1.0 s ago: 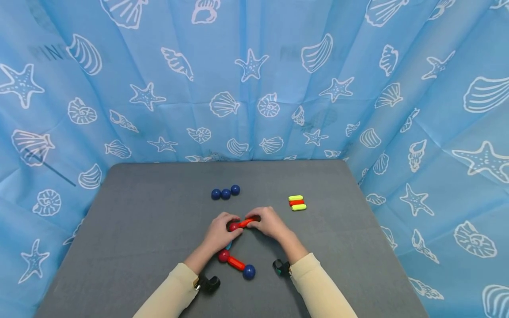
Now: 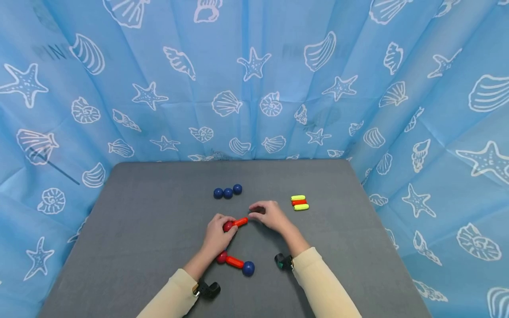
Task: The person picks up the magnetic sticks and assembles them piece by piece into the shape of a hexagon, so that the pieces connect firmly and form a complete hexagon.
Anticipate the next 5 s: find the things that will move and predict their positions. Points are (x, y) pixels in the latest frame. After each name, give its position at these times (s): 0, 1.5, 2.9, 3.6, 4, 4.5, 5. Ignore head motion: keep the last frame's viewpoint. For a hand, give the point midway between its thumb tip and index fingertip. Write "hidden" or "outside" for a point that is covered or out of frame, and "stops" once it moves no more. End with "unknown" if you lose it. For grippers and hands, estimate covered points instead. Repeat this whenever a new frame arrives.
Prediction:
blue magnetic ball: (238, 189) (239, 191) (254, 213) (251, 218) stops
right hand: (254, 212) (244, 191) (259, 213) (255, 218) stops

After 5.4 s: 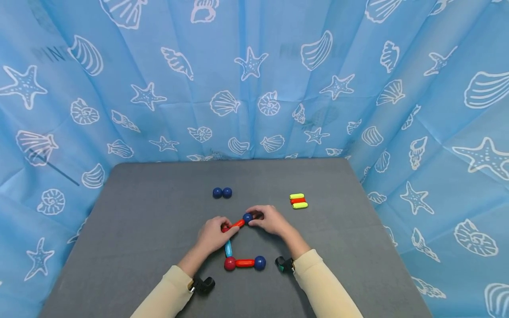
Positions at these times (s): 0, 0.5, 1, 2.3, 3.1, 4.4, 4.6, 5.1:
magnetic stick and ball assembly: (228, 249) (227, 252) (227, 251) (227, 252) (227, 252) (225, 264) stops
red magnetic stick: (238, 224) (235, 226) (235, 226) (235, 226) (234, 226) (225, 241) (224, 241) (219, 246)
blue magnetic ball: (247, 218) (244, 219) (243, 219) (243, 219) (243, 219) (233, 225) (231, 225) (226, 226)
yellow magnetic stick: (300, 205) (300, 205) (297, 207) (297, 210) (274, 209) (245, 222) (244, 224) (239, 225)
right hand: (253, 218) (263, 213) (291, 206) (300, 211) (278, 212) (250, 223) (248, 225) (245, 225)

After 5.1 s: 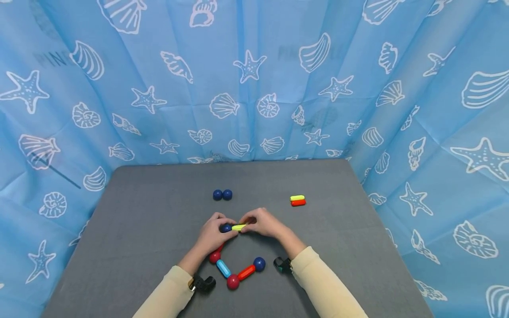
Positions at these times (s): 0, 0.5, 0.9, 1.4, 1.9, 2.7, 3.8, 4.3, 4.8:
blue magnetic ball: (226, 228) (222, 228) (222, 228) (223, 228) (223, 228) (222, 228) (223, 227) (221, 227) (215, 230)
blue magnetic ball: (227, 194) (227, 194) (227, 194) (227, 195) (232, 197) (246, 210) (249, 224) (247, 226) (241, 222)
left hand: (242, 228) (238, 228) (238, 228) (238, 228) (238, 229) (238, 229) (238, 228) (236, 228) (230, 229)
right hand: (245, 227) (251, 207) (241, 194) (232, 194) (236, 196) (251, 209) (253, 225) (252, 227) (266, 215)

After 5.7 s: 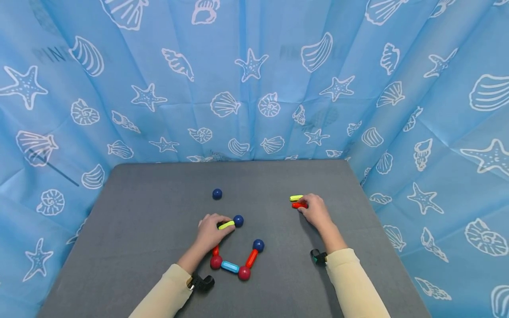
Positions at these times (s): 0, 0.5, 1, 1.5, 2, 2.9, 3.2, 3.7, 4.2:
blue magnetic ball: (217, 193) (217, 193) (217, 193) (217, 193) (217, 193) (217, 193) (217, 194) (233, 195) (251, 203)
red magnetic stick: (298, 205) (277, 209) (250, 219) (247, 218) stops
right hand: (303, 206) (281, 211) (255, 220) (252, 219) (250, 217) (232, 190) (222, 195) (235, 195) (253, 204)

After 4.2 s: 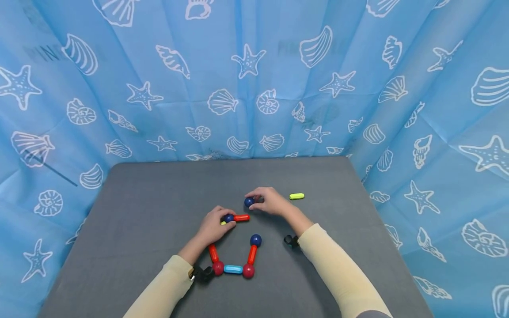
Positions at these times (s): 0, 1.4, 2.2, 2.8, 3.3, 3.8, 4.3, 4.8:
magnetic stick and ball assembly: (233, 269) (235, 269) (235, 269) (235, 270) (234, 269) (235, 269) (236, 259) (235, 251)
red magnetic stick: (214, 254) (215, 254) (215, 254) (215, 254) (214, 255) (214, 255) (220, 240) (224, 230)
blue magnetic ball: hidden hidden hidden hidden hidden (210, 240) (219, 225) (225, 216)
blue magnetic ball: (229, 218) (226, 217) (227, 217) (227, 217) (226, 217) (226, 218) (238, 207) (244, 200)
blue magnetic ball: (250, 202) (252, 213) (252, 214) (252, 212) (252, 214) (251, 214) (261, 211) (265, 212)
yellow magnetic stick: (224, 223) (221, 222) (221, 222) (221, 222) (221, 222) (218, 229) (228, 216) (234, 209)
red magnetic stick: (242, 218) (239, 216) (240, 216) (240, 216) (239, 216) (239, 216) (250, 209) (254, 206)
yellow magnetic stick: (297, 196) (295, 198) (267, 218) (256, 224) (253, 226) (253, 226) (261, 221) (264, 223)
left hand: (241, 219) (237, 218) (237, 218) (237, 217) (237, 217) (222, 226) (228, 223) (235, 216)
right hand: (252, 203) (299, 200) (272, 216) (260, 223) (259, 225) (256, 222) (260, 220) (265, 222)

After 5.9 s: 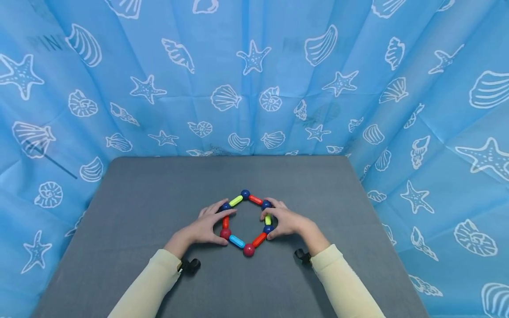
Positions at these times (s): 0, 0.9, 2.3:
right hand: (268, 229) (265, 227) (270, 216)

